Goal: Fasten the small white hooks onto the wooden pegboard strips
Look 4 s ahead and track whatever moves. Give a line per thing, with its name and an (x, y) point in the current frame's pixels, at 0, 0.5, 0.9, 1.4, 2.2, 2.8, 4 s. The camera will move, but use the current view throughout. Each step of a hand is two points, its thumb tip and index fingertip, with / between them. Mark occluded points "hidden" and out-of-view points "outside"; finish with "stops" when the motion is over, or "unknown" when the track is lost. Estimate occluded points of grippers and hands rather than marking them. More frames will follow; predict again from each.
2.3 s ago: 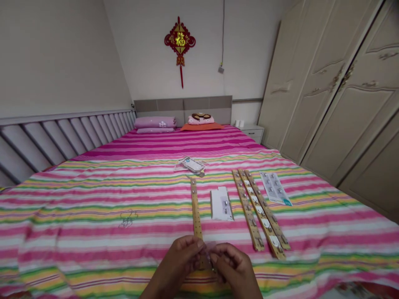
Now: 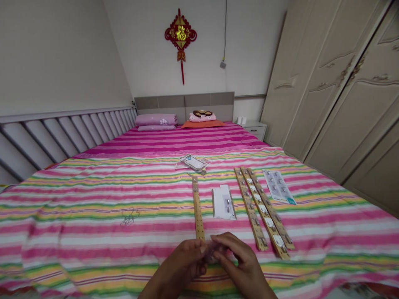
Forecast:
clear adhesive hook: (211, 252) (209, 260) (207, 261) (206, 255) (205, 257) (206, 257) (194, 217)
left hand: (209, 246)/(213, 254) (211, 246)/(212, 258) (209, 241)/(207, 244) (207, 242)/(205, 240) (206, 242)/(204, 246) (208, 240)/(203, 248) (174, 202)/(173, 202)
right hand: (216, 253)/(210, 243) (217, 257)/(212, 252) (216, 256)/(209, 254) (216, 252)/(206, 251) (213, 251)/(205, 252) (211, 254)/(203, 257) (204, 216)/(201, 218)

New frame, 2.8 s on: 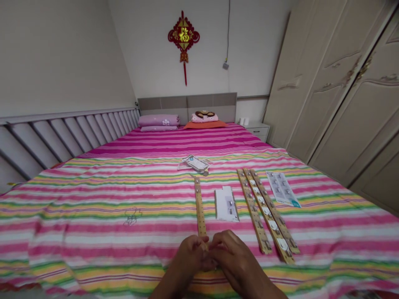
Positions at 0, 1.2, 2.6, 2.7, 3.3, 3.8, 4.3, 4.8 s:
clear adhesive hook: (209, 259) (197, 218) (198, 197) stops
left hand: (211, 242)/(206, 250) (177, 203)/(175, 202) (195, 206)/(199, 201) (195, 205)/(200, 199) (196, 204)/(199, 197) (195, 203)/(200, 197) (195, 202)/(200, 198) (180, 221)/(183, 209)
right hand: (214, 256)/(206, 259) (207, 217)/(204, 219) (200, 194)/(201, 195) (200, 194)/(200, 195) (199, 194)/(200, 195) (199, 196)/(200, 195) (199, 197)/(201, 192) (200, 194)/(201, 196)

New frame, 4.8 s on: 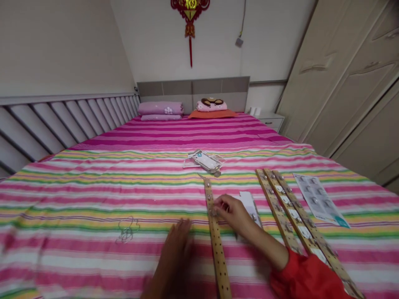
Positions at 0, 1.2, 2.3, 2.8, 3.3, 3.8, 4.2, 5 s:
clear adhesive hook: hidden hidden (255, 228) (259, 233) (264, 238) (260, 269) (240, 241) (246, 278)
white hook packaging card: (249, 210) (249, 210) (249, 210) (249, 218) (263, 240) (257, 268) (257, 251) (263, 246)
left hand: (188, 238)/(192, 222) (188, 219)/(186, 212) (186, 224)/(188, 220) (185, 224)/(187, 219) (186, 225)/(186, 218) (268, 270)/(270, 249) (250, 245)/(254, 245) outside
right hand: (215, 206)/(216, 208) (199, 187)/(201, 189) (242, 176)/(243, 169) (243, 227)/(256, 207) (264, 241)/(266, 220) (265, 279)/(263, 243) (266, 255)/(261, 237) outside

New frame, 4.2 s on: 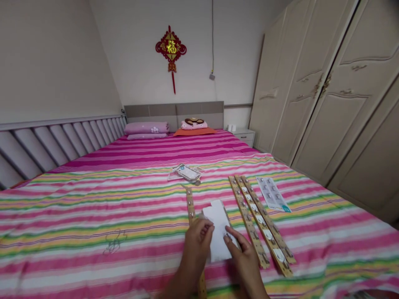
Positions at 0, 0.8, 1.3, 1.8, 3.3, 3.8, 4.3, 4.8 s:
clear adhesive hook: (208, 228) (210, 251) (211, 270) (207, 281) (208, 283) (208, 288) (210, 281) (210, 266)
white hook packaging card: (218, 231) (220, 222) stops
left hand: (213, 227)/(216, 228) (217, 288)/(225, 296) (200, 264)/(200, 259) (205, 262)/(206, 270) (203, 261)/(205, 270) (204, 264)/(199, 278) (207, 264)/(206, 273) (205, 245)/(208, 256)
right hand: (226, 236)/(226, 226) (211, 260)/(208, 272) (216, 259)/(214, 272) (209, 272)/(211, 277) (209, 267)/(210, 277) (206, 276)/(206, 283) (208, 268)/(210, 277) (212, 257)/(213, 262)

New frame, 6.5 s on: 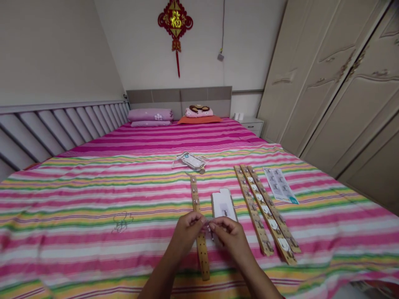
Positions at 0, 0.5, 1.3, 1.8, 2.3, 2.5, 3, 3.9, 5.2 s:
clear adhesive hook: (210, 231) (211, 230) (209, 233) (211, 233) (211, 233) (211, 232) (212, 233) (210, 233) (213, 197)
left hand: (208, 218)/(207, 225) (209, 221)/(209, 226) (206, 216)/(204, 227) (208, 220)/(208, 226) (208, 218)/(207, 225) (207, 221)/(206, 227) (208, 222)/(208, 225) (210, 223)/(210, 228) (188, 163)/(189, 164)
right hand: (210, 223)/(210, 226) (210, 224)/(211, 227) (209, 226)/(209, 229) (211, 225)/(211, 228) (210, 225)/(211, 228) (211, 226)/(211, 229) (211, 227)/(211, 228) (212, 227)/(212, 216) (222, 197)/(217, 194)

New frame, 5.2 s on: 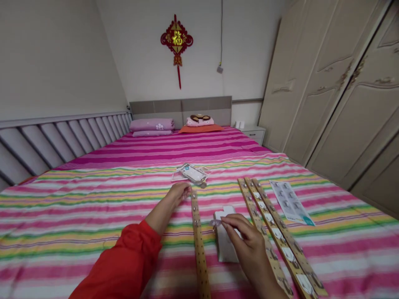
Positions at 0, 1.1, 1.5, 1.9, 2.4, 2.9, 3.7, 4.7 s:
clear adhesive hook: (216, 224) (205, 229) (200, 237) (198, 237) (198, 238) (198, 240) (199, 241) (200, 244)
left hand: (188, 178)/(189, 178) (178, 203)/(178, 202) (189, 241)/(189, 238) (189, 244)/(192, 240) (191, 246)/(195, 240) (196, 250)/(198, 242) (199, 251)/(200, 237) (204, 276)/(206, 268)
right hand: (227, 224)/(221, 221) (209, 221)/(210, 221) (203, 229)/(204, 228) (202, 230)/(201, 229) (201, 230)/(201, 228) (201, 232)/(203, 226) (204, 238)/(203, 228) (235, 237)/(234, 242)

